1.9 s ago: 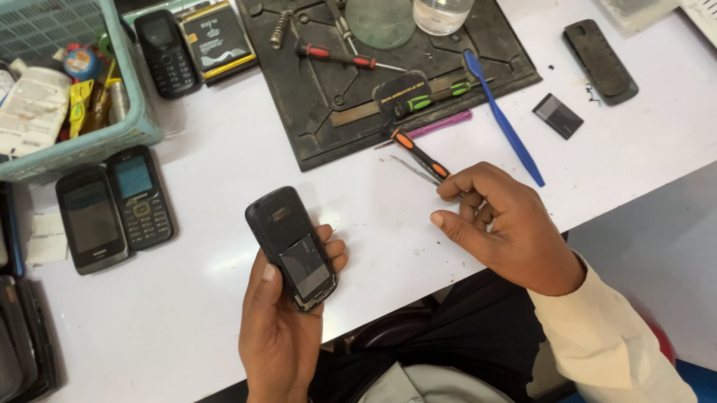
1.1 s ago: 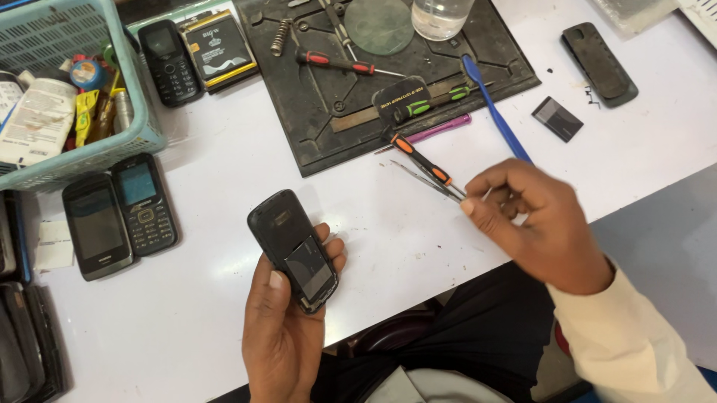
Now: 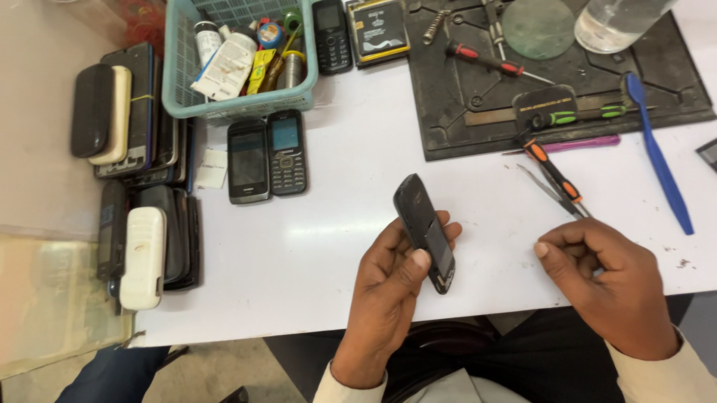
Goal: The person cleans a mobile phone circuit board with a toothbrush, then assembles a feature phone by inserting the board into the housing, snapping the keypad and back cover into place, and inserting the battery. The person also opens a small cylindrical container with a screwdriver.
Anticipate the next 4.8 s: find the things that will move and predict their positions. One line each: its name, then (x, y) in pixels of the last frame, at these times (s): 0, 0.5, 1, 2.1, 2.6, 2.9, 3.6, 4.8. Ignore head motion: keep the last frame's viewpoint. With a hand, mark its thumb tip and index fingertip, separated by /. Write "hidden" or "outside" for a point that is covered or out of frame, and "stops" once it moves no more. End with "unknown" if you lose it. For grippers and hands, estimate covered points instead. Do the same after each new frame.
dark green phone back cover: outside outside outside outside (512, 230) (503, 234) (508, 251) (417, 231)
left hand: (424, 249)/(431, 214) (433, 250)/(434, 213) (440, 249)/(435, 215) (437, 248)/(426, 209) (422, 245)/(421, 210) (423, 247)/(419, 210) (402, 240)/(404, 206) (407, 247)/(418, 213)
right hand: (539, 250)/(544, 249) (557, 252)/(559, 244) outside outside (541, 269)/(543, 230) (517, 278)/(534, 216) (515, 327)/(532, 255) (462, 291)/(456, 256)

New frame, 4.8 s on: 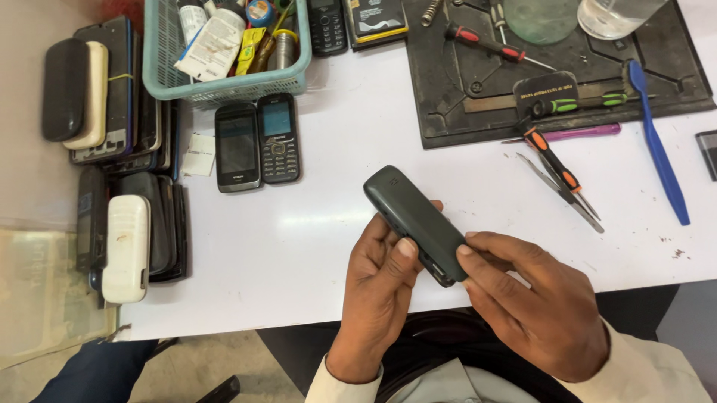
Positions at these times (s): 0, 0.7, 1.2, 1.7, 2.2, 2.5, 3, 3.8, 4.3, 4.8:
black feature phone: (412, 229) (424, 231) (428, 232) (439, 239) (470, 244) (478, 249) (496, 258) (499, 254) (483, 233) (450, 228)
dark green phone back cover: (418, 222) (427, 227) (432, 229) (445, 236) (465, 237) (477, 238) (495, 248) (499, 246) (482, 223) (464, 227)
left hand: (408, 239)/(418, 203) (436, 259)/(423, 208) (440, 260)/(424, 209) (461, 268)/(425, 221) (455, 259)/(453, 241) (464, 261)/(456, 238) (470, 265)/(467, 236) (493, 268)/(484, 242) (463, 250)/(458, 229) (436, 237)/(442, 225)
right hand: (464, 283)/(460, 248) (450, 294)/(462, 256) (458, 297)/(456, 242) (463, 295)/(466, 245) (505, 266)/(491, 239) (499, 260)/(493, 234) (516, 268)/(513, 235) (513, 262)/(509, 234) (500, 242)/(487, 222) (508, 256)/(483, 229)

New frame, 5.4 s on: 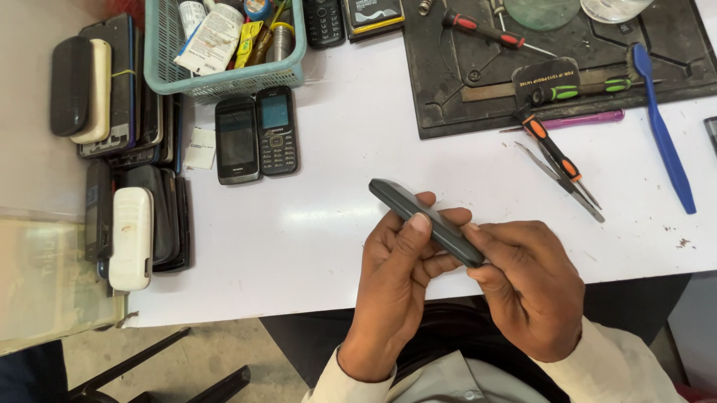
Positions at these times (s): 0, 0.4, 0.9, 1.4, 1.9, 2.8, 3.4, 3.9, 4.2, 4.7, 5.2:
black feature phone: (427, 224) (424, 229) (460, 237) (486, 252) (490, 267) (499, 230) (497, 233) (494, 229) (493, 230) (493, 228) (478, 225)
dark green phone back cover: (429, 219) (424, 227) (460, 242) (486, 257) (490, 273) hidden hidden hidden hidden hidden hidden
left hand: (416, 213)/(437, 199) (411, 227)/(434, 193) (445, 249)/(392, 183) (461, 263)/(442, 231) (472, 279)/(461, 254) (470, 235)/(478, 219) (478, 238)/(474, 213) (483, 253)/(484, 228) (484, 254)/(484, 235) (486, 252)/(487, 236) (466, 246)/(467, 231)
right hand: (468, 265)/(473, 232) (472, 277)/(480, 232) (500, 267)/(506, 241) (518, 270)/(508, 228) (504, 280)/(492, 235) (504, 255)/(496, 222) (520, 255)/(489, 231) (515, 250)/(488, 230) (512, 253)/(484, 234) (514, 250)/(486, 227) (511, 258)/(483, 231)

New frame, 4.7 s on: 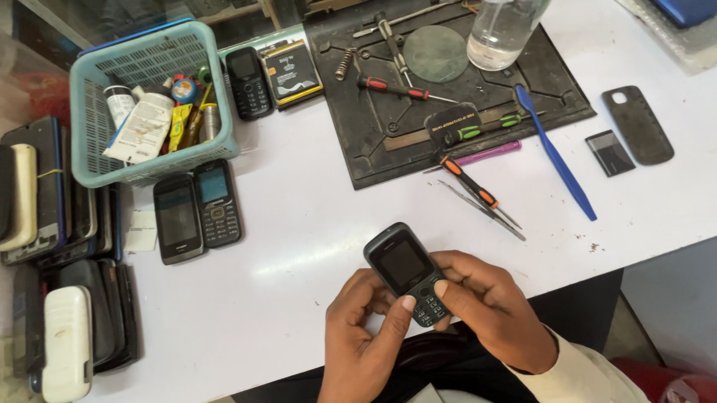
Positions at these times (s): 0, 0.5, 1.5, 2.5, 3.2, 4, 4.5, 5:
black feature phone: (409, 275) (395, 271) (404, 286) (319, 131) (244, 69) (245, 76) stops
dark green phone back cover: hidden hidden (406, 284) (319, 129) (244, 69) (245, 76) stops
left hand: (411, 297)/(412, 280) (395, 293)/(396, 278) (401, 319)/(382, 262) (333, 315)/(310, 279) (320, 305)/(313, 284) unknown
right hand: (441, 287)/(417, 268) (437, 296)/(413, 273) (422, 341)/(424, 302) (312, 198)/(325, 163) (243, 118)/(240, 110) outside outside unknown

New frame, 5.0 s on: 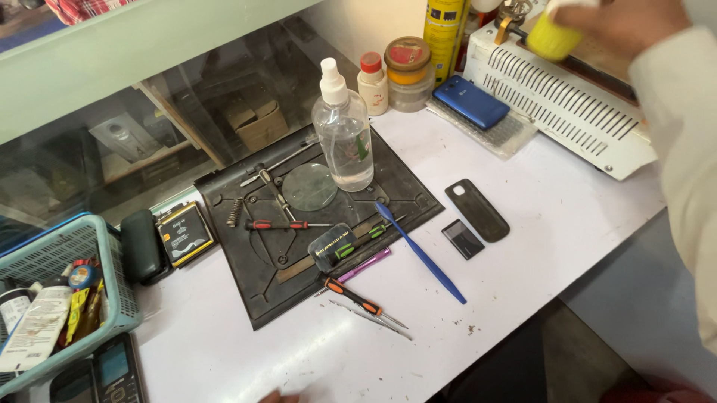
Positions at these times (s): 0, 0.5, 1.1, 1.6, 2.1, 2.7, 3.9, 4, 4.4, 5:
yellow and white cylindrical container: (491, 135) (366, 359) outside outside outside outside outside outside outside outside
orange and black screwdriver: (356, 299) (356, 299) (356, 299) (356, 299) (356, 299) (356, 299) (284, 273) (253, 263) (234, 265) (230, 261)
metal tweezers: (372, 319) (372, 319) (372, 319) (372, 319) (372, 319) (372, 319) (305, 276) (279, 263) (269, 264) (269, 264)
left hand: (310, 383)/(277, 360) outside/(313, 330) outside outside outside outside outside outside outside outside

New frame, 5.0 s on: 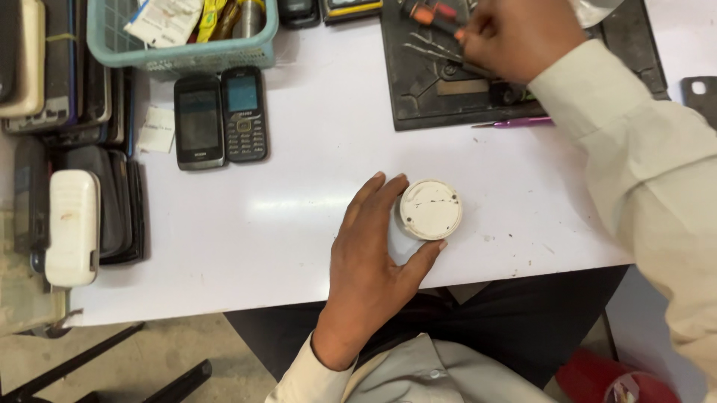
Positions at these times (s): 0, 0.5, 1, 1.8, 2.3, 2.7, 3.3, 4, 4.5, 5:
yellow and white cylindrical container: (429, 210) (416, 211) (400, 216) (398, 219) (398, 217) (406, 217) (406, 221) stops
orange and black screwdriver: (440, 21) (485, 133) (453, 174) (448, 179) (449, 189) (436, 194) (434, 199) (424, 211) (424, 211) (426, 198)
left hand: (438, 245)/(402, 182) (428, 245)/(398, 183) (424, 245)/(390, 186) (419, 249)/(388, 193) (401, 227)/(404, 210) (421, 245)/(394, 196) (433, 253)/(392, 187) stops
right hand: (469, 37)/(475, 30) (461, 183)/(464, 148) (409, 215)/(415, 192) (407, 225)/(415, 202) (413, 233)/(430, 191) (421, 201)/(485, 191) (441, 228)/(445, 180) (472, 217)/(451, 203) (442, 229)/(442, 190) (427, 241)/(420, 169)

